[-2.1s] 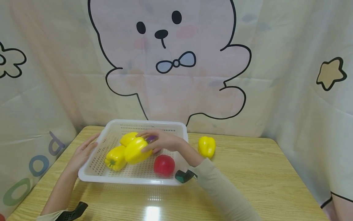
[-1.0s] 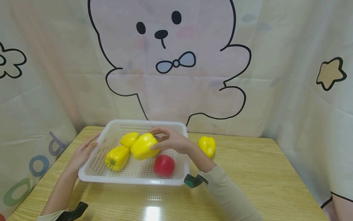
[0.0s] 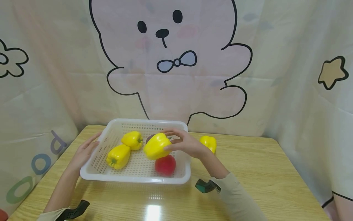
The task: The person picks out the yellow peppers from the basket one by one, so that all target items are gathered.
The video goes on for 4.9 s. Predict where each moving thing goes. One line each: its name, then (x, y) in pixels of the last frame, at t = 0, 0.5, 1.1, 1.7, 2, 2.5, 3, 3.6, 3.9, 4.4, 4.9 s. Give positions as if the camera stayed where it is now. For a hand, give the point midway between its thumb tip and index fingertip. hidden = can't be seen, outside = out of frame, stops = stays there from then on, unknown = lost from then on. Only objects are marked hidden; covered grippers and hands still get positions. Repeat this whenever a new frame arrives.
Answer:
yellow bell pepper: (158, 146) (162, 149) (168, 149) (175, 148) (178, 149) (185, 151) (190, 152) (196, 152) (199, 152) (204, 152) (209, 152)
right hand: (164, 141) (169, 143) (175, 144) (182, 143) (186, 144) (192, 146) (197, 147) (204, 148) (208, 148) (213, 147) (219, 147)

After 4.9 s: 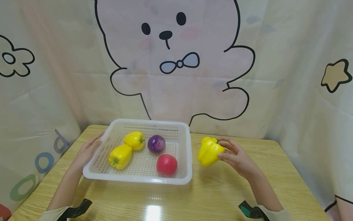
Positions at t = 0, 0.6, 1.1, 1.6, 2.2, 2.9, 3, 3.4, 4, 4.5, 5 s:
yellow bell pepper: (211, 153) (215, 152) (218, 150) (221, 149) (223, 149) (228, 148) (228, 148) (230, 149) (230, 152) stops
right hand: (221, 148) (225, 147) (228, 144) (230, 143) (232, 143) (238, 142) (238, 142) (239, 142) (238, 145) (238, 147) (238, 148)

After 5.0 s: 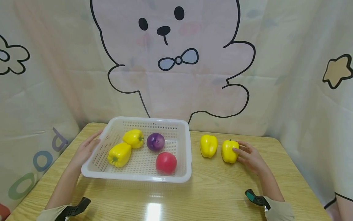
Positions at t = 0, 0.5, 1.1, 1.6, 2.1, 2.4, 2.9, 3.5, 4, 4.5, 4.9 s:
right hand: (238, 146) (239, 146) (240, 145) (241, 145) (243, 145) (244, 145) (246, 144) (240, 142) (231, 141) (223, 142) (217, 141)

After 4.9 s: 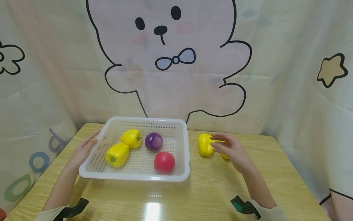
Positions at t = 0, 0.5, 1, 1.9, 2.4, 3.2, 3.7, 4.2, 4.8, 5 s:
right hand: (214, 140) (203, 137) (190, 133) (173, 127) (164, 124) (152, 122) (144, 121) (138, 121) (131, 123) (130, 123)

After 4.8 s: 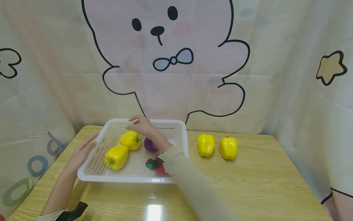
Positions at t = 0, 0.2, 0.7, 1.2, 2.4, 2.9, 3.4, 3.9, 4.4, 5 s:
yellow bell pepper: (130, 140) (130, 140) (130, 140) (130, 140) (131, 140) (131, 139) (129, 136) (128, 132) (128, 129) (131, 128)
right hand: (129, 124) (128, 125) (131, 129) (130, 135) (131, 136) (132, 135) (131, 131) (131, 127) (132, 124) (134, 123)

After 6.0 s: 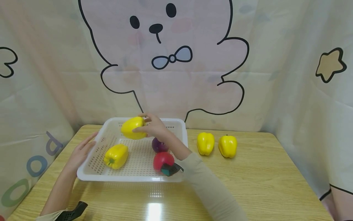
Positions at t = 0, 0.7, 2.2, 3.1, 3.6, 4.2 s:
yellow bell pepper: (134, 128) (137, 129) (153, 130) (161, 132) (166, 133) (173, 135)
right hand: (137, 123) (142, 124) (160, 125) (168, 127) (174, 128) (183, 131)

